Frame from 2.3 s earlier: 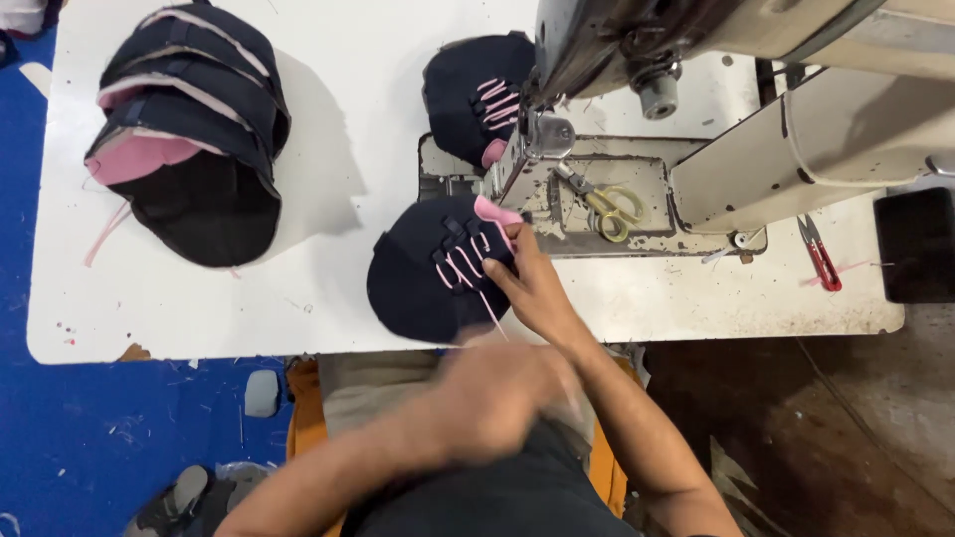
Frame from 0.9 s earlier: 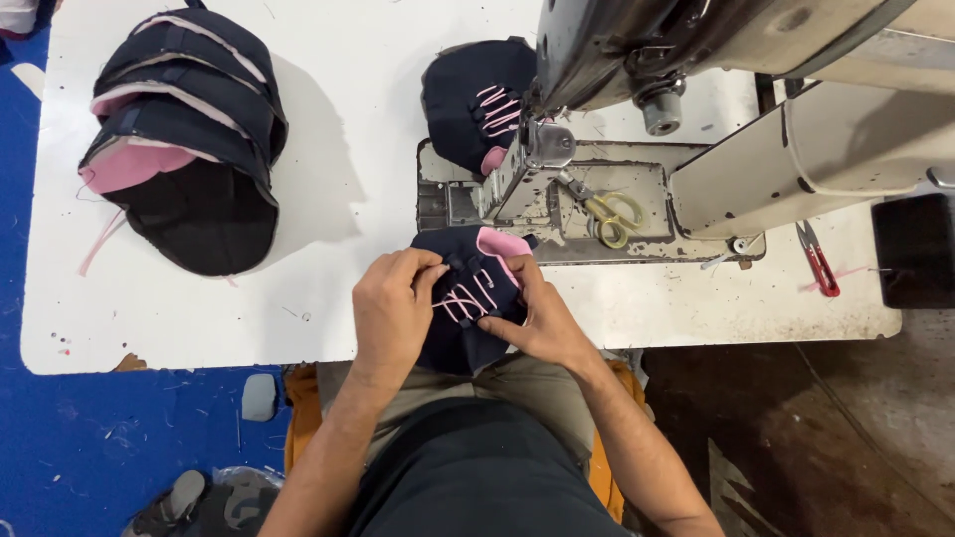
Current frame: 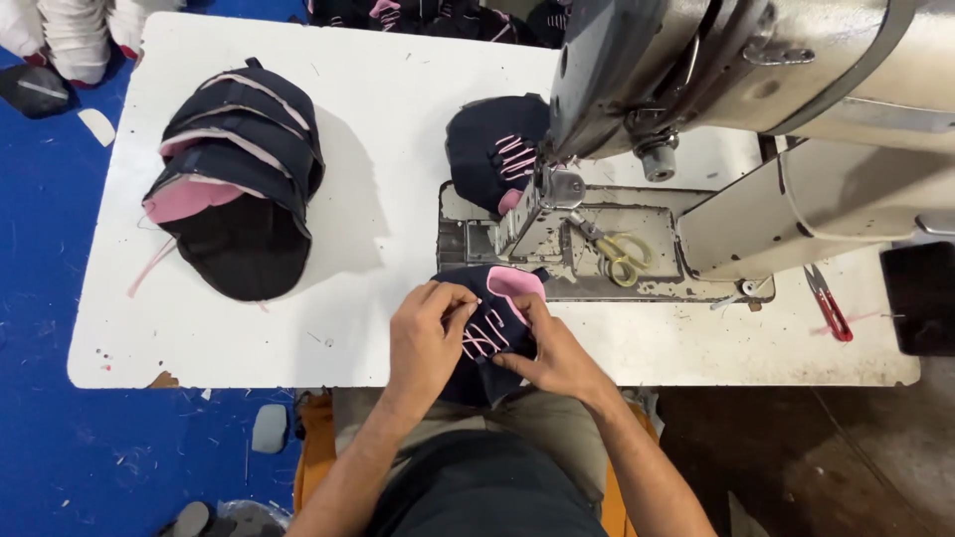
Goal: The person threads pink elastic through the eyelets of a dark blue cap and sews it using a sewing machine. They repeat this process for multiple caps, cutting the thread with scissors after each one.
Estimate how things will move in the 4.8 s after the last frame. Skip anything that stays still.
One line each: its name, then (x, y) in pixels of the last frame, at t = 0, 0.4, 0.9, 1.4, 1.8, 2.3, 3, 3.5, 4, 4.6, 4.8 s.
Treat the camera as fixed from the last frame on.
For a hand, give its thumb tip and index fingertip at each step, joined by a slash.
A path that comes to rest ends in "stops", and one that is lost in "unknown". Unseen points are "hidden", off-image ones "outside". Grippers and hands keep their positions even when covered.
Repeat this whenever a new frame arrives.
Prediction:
dark blue cap with pink elastic: (480, 331) (455, 322) (480, 339) (471, 317) (466, 315) (461, 316) (454, 325) (493, 384) stops
left hand: (471, 304)/(466, 298) (545, 383)/(553, 383) (464, 279)/(474, 268) (505, 358)/(512, 354) (489, 356)/(495, 347) (508, 352)/(513, 335) (520, 350)/(514, 341) (501, 340)/(492, 329) (492, 344)/(484, 311) (496, 347)/(482, 323) (494, 346)/(484, 325)
right hand: (498, 359)/(508, 303) (509, 347)/(494, 287) (494, 361)/(499, 297) (509, 336)/(510, 274) (523, 365)/(506, 271) (522, 359)/(505, 275) (511, 320)/(499, 288) (516, 332)/(496, 299) (516, 348)/(500, 323) (515, 351)/(510, 322) (511, 350)/(512, 339)

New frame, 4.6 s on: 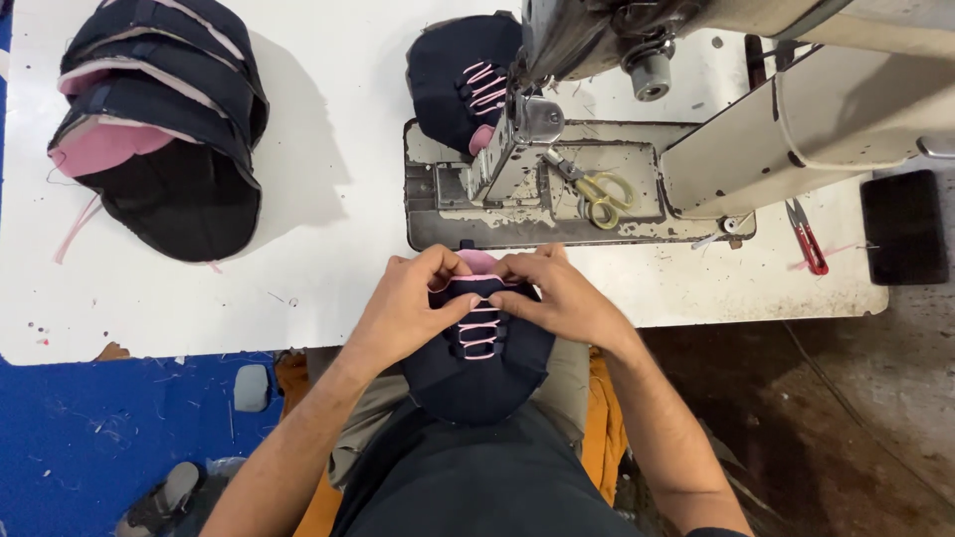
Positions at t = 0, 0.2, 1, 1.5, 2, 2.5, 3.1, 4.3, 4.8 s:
dark blue cap with pink elastic: (476, 339) (478, 337) (480, 346) (487, 337) (531, 221) (527, 202) (538, 192) stops
dark blue cap with pink elastic: (464, 81) (464, 81) (464, 81) (464, 81) (464, 81) (464, 81) (464, 81) (487, 48) outside
yellow-handled scissors: (594, 191) (594, 191) (594, 191) (594, 191) (594, 191) (594, 191) (594, 191) (594, 191) (633, 233)
left hand: (478, 303)/(462, 278) (476, 303)/(465, 280) (479, 307)/(465, 285) (487, 298)/(476, 272) (523, 152)/(513, 144) (518, 133)/(511, 126) (518, 130)/(509, 97) (501, 4)/outside outside
right hand: (498, 307)/(492, 275) (494, 305)/(495, 293) (501, 308)/(498, 296) (507, 294)/(506, 283) (552, 150)/(563, 105) (551, 130)/(539, 118) (612, 120)/(624, 92) (647, 207)/(638, 182) (614, 247)/(589, 230)

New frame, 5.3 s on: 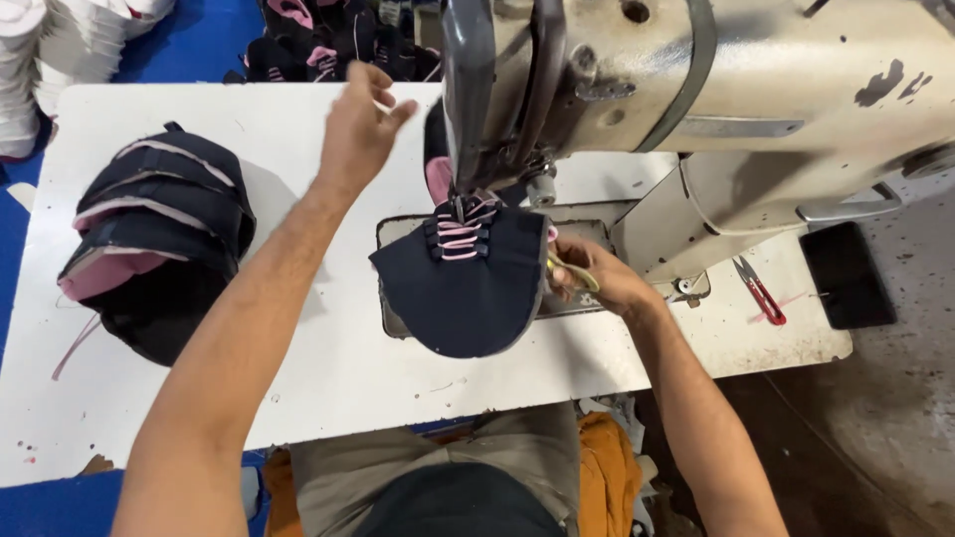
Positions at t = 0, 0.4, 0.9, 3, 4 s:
dark blue cap with pink elastic: (442, 149) (431, 113) hidden hidden hidden
dark blue cap with pink elastic: (149, 286) (149, 286) (149, 286) (149, 286) (399, 408)
yellow-handled scissors: (564, 270) (566, 274) (566, 290) (548, 276) (548, 276)
left hand: (413, 103)/(385, 85) (425, 92)/(421, 87) (364, 288)/(411, 331) (309, 240)/(234, 225) (370, 408)/(377, 381)
right hand: (551, 276)/(545, 268) (544, 280)/(548, 272) (564, 289)/(573, 268) outside (720, 273)/(755, 256)

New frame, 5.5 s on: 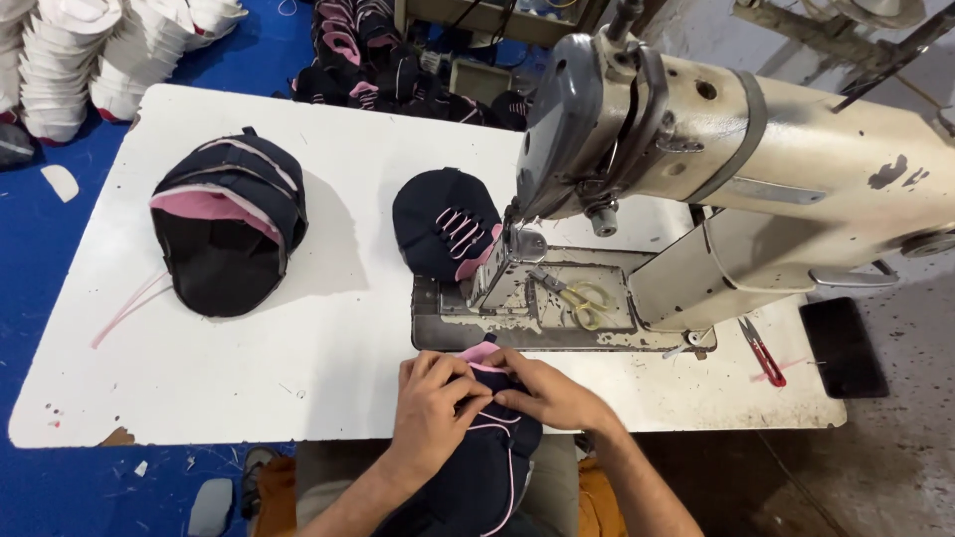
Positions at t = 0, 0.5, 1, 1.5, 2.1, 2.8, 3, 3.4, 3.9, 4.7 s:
dark blue cap with pink elastic: (480, 440) (477, 441) (474, 430) (458, 398) (449, 415) (445, 399) (452, 388) (480, 343) stops
left hand: (488, 401)/(481, 395) (479, 420)/(480, 409) (436, 375)/(430, 372) (538, 489)/(539, 484) (350, 262)/(358, 263) (344, 263)/(360, 269) (365, 276)/(380, 284) (425, 339)/(427, 331) (446, 341)/(441, 337) (455, 333)/(454, 320)
right hand: (496, 398)/(484, 366) (497, 396)/(493, 362) (497, 400)/(495, 373) (488, 381)/(488, 352) (482, 412)/(493, 359) (467, 416)/(482, 355) (477, 397)/(491, 341) (498, 362)/(525, 313) (492, 358)/(523, 313) (484, 369)/(510, 320)

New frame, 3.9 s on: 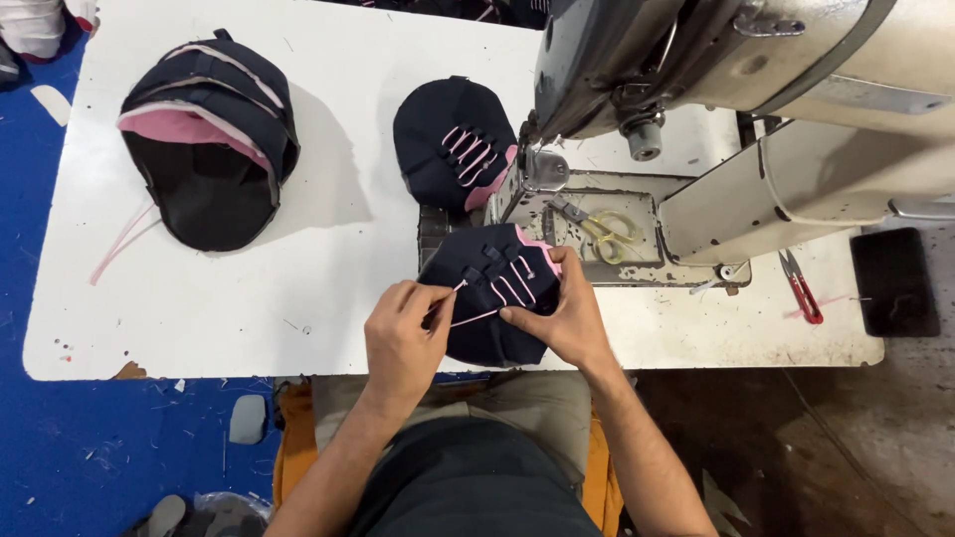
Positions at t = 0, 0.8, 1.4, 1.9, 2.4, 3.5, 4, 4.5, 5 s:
dark blue cap with pink elastic: (488, 294) (486, 300) (471, 281) (461, 274) (461, 278) (474, 309) stops
left hand: (452, 296)/(446, 292) (462, 288)/(460, 274) (537, 398)/(541, 390) (462, 323)/(459, 314) (479, 318)/(476, 311) (445, 230)/(449, 211) (433, 291)/(431, 291) (451, 284)/(447, 283) (445, 290)/(439, 291)
right hand: (503, 312)/(537, 263) (494, 324)/(523, 272) (488, 295)/(521, 251) (503, 320)/(513, 242) (496, 320)/(514, 244) (489, 327)/(508, 282) (487, 331)/(509, 283) stops

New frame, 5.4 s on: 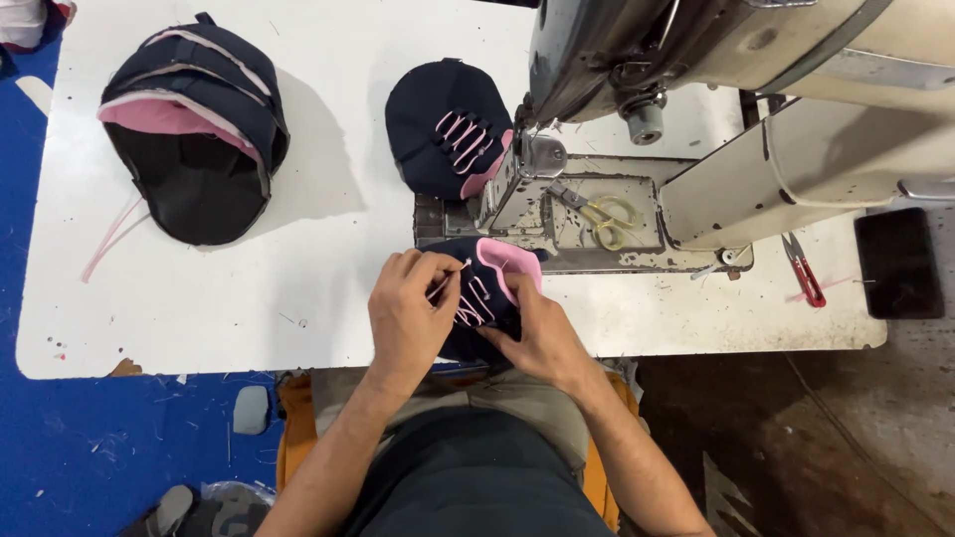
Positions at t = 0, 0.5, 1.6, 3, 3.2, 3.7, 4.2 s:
dark blue cap with pink elastic: (473, 300) (457, 284) (444, 283) (486, 361) stops
left hand: (453, 276)/(454, 264) (513, 353)/(513, 347) (494, 314)/(492, 307) (487, 317)/(477, 309) (480, 322)/(478, 294) (486, 329)/(487, 296) (478, 322)/(488, 294)
right hand: (484, 331)/(503, 280) (496, 303)/(509, 249) (498, 326)/(491, 246) (503, 313)/(499, 282) (505, 328)/(503, 316) (506, 327)/(505, 306) (504, 328)/(507, 317)

